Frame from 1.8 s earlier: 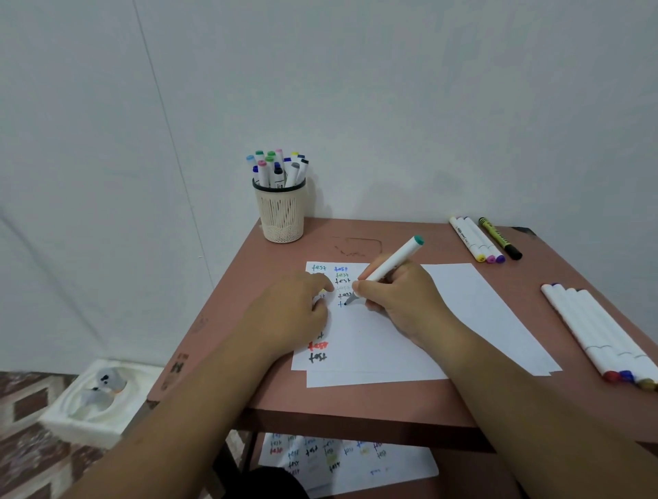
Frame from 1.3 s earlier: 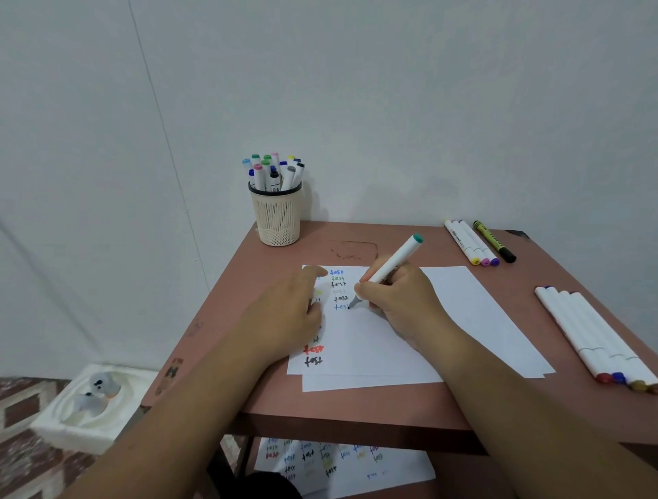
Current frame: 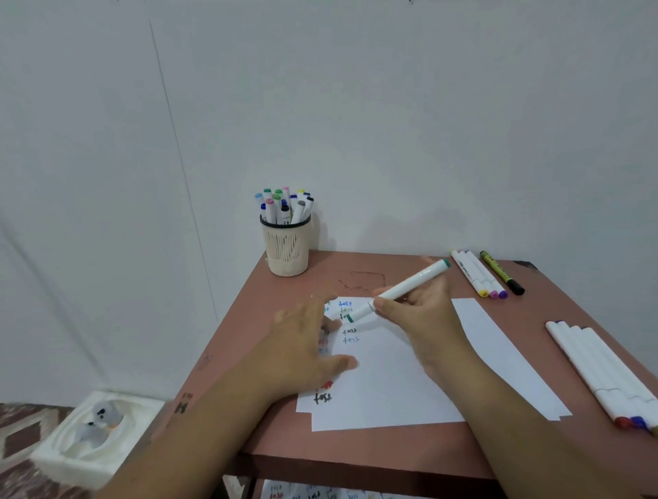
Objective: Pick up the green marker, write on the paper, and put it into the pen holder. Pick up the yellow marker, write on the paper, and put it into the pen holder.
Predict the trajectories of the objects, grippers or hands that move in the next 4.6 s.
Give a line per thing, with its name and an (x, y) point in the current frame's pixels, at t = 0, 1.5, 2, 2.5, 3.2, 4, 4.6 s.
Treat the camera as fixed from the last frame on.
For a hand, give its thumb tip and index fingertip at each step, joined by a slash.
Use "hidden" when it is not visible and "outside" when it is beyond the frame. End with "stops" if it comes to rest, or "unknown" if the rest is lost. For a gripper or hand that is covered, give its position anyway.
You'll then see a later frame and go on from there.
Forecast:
white marker with green ends: (398, 291) (282, 198) stops
white marker with yellow ends: (470, 274) hidden (462, 255) (440, 258) (419, 277) (434, 262) (394, 308)
left hand: (357, 359)/(341, 302) (397, 273)/(383, 242) (443, 287)/(426, 254) (429, 282)/(421, 248) (389, 258)/(373, 204) (394, 309)/(371, 249) (317, 324)/(314, 316)
right hand: (374, 302)/(406, 264) (407, 226)/(401, 233) (475, 265)/(466, 262) (445, 261)/(452, 267) (421, 275)/(422, 284) (420, 263)/(415, 266) (364, 327)/(368, 324)

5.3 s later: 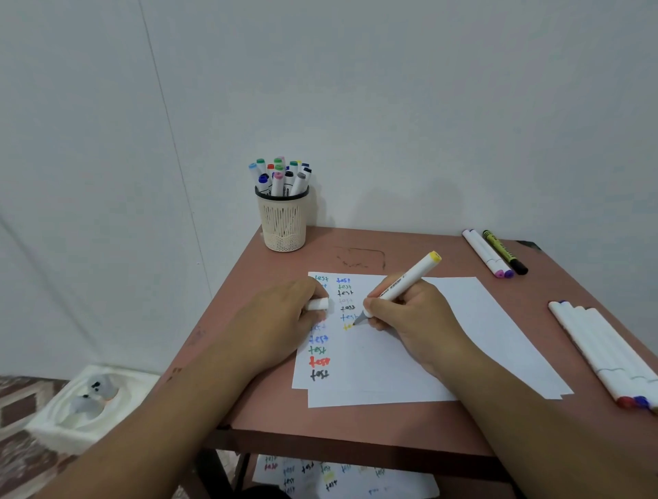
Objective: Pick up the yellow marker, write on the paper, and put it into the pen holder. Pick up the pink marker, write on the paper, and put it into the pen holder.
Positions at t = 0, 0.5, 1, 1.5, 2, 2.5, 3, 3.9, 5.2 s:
white marker with yellow ends: (399, 287) (403, 285) (399, 288) (390, 298) (412, 278) (344, 115) (285, 181) stops
white marker with pink ends: (483, 254) (483, 254) (483, 254) (483, 254) (483, 254) (483, 254) (483, 254) (476, 236) (414, 263)
left hand: (322, 308)/(324, 301) (328, 307)/(324, 301) (332, 312)/(329, 296) (337, 314)/(330, 309) (359, 346)/(347, 286) (316, 236)/(301, 217) (312, 246)/(299, 221) (443, 266)/(433, 228) (360, 323)/(356, 280)
right hand: (367, 305)/(370, 306) (375, 305)/(378, 304) (360, 300)/(364, 290) (352, 316)/(352, 298) (379, 288)/(382, 266) (332, 129)/(379, 57) (286, 183)/(283, 169) (483, 245)/(476, 242) (392, 264)/(396, 267)

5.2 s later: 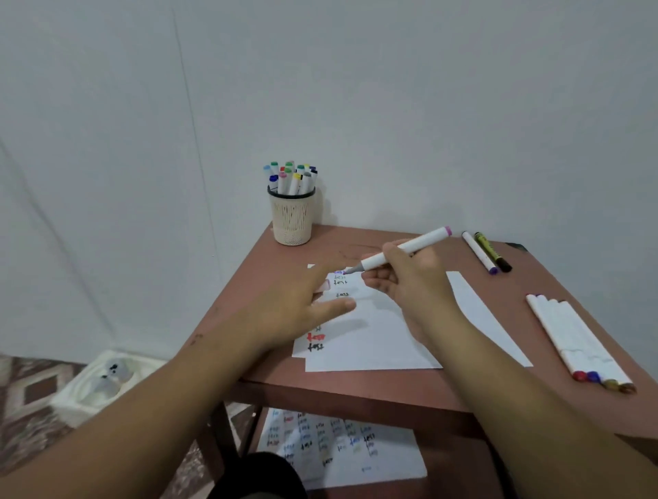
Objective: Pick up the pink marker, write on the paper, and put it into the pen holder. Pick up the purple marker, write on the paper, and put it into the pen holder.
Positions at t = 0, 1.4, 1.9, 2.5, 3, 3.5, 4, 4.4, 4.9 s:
white marker with pink ends: (399, 251) (389, 282) (388, 281) (376, 291) (369, 176) (312, 134) (303, 152) (295, 181) (296, 181)
left hand: (352, 300)/(351, 265) (312, 306)/(331, 299) (324, 302)/(334, 263) (342, 322)/(342, 267) (329, 249)/(320, 223) (317, 236)/(304, 216) (318, 237)/(305, 216) (322, 241)/(312, 218) (415, 245)/(407, 215)
right hand: (382, 252)/(384, 254) (357, 296)/(362, 299) (350, 289)/(357, 282) (342, 308)/(347, 286) (362, 174)/(367, 171) (314, 134)/(325, 96) (301, 158)/(305, 114) (301, 172)/(293, 157) (459, 225)/(453, 231)

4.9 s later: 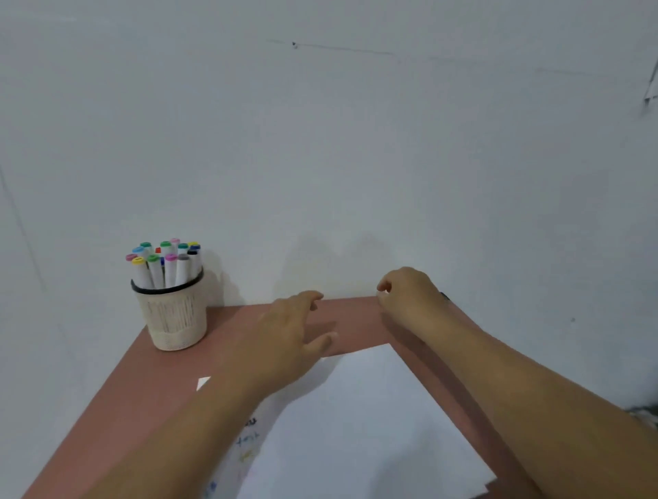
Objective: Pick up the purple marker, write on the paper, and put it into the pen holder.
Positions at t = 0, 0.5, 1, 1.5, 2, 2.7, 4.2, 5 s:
white marker with purple ends: (396, 310) (383, 308) (363, 263) (321, 365) (300, 410) (306, 409) (299, 378) (165, 244)
left hand: (338, 332)/(323, 292) (360, 334)/(347, 299) (329, 292)/(338, 287) (237, 448)/(232, 387) (225, 466)/(231, 430) (225, 467)/(231, 433) (243, 497)/(231, 390) (191, 343)/(139, 304)
right hand: (383, 290)/(378, 297) (393, 313)/(401, 314) (346, 271)/(346, 263) (297, 378)/(307, 375) (261, 452)/(263, 454) (269, 447)/(273, 451) (267, 404)/(302, 326) (156, 265)/(157, 201)

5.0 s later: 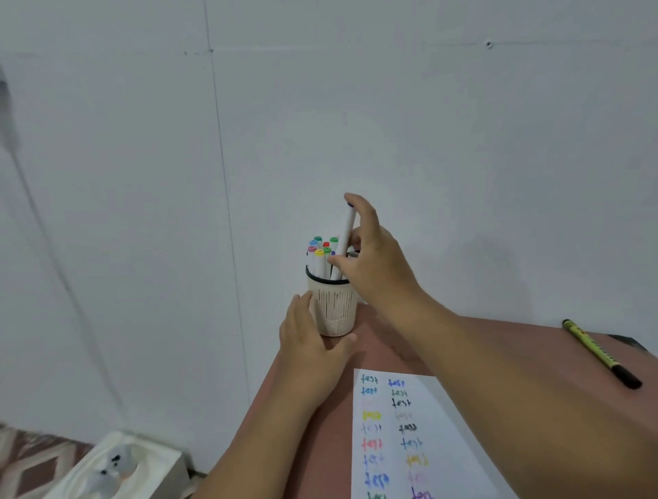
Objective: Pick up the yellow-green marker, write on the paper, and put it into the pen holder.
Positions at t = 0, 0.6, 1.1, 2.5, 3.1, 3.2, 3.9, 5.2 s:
white marker with purple ends: (344, 241) (336, 267) stops
yellow-green marker with black cap: (601, 354) (601, 354) (601, 354) (499, 450) (493, 481) (489, 481) (497, 474) outside
left hand: (351, 335)/(309, 290) (360, 339)/(323, 294) (523, 358)/(501, 301) outside/(406, 419) (397, 489)/(405, 465) (397, 487)/(405, 464) (399, 496)/(406, 467) outside/(435, 436)
right hand: (331, 258)/(342, 201) (384, 260)/(382, 230) (614, 340)/(624, 358) (459, 449)/(482, 429) (437, 497)/outside (436, 496)/outside (446, 490)/(465, 496) outside/(433, 495)

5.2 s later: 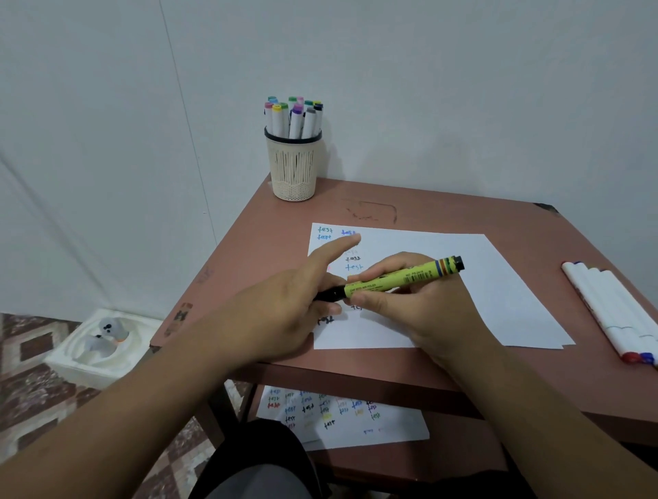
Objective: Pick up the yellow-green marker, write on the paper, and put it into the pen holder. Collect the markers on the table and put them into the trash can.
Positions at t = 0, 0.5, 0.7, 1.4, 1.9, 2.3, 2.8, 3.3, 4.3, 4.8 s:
yellow-green marker with black cap: (391, 280) (395, 273) (412, 254) (325, 27) (315, 60) (308, 76) (307, 103) hidden hidden hidden
bunch of white markers: (615, 312) (615, 312) (615, 312) hidden hidden hidden hidden hidden (609, 300) (648, 314)
left hand: (336, 301)/(362, 231) (353, 308)/(356, 232) (353, 307)/(355, 237) (304, 177)/(293, 153) (308, 189)/(301, 166) (309, 190)/(303, 166) (306, 188)/(296, 160) (321, 195)/(316, 169) (618, 307)/(571, 260) outside/(624, 286)
right hand: (353, 297)/(359, 279) (360, 286)/(366, 274) (385, 267)/(421, 213) (318, 30)/outside (312, 63)/outside (303, 80)/(310, 23) (302, 95)/(305, 121) (336, 89)/(321, 90) (590, 300)/(603, 305) (650, 345)/(634, 321)

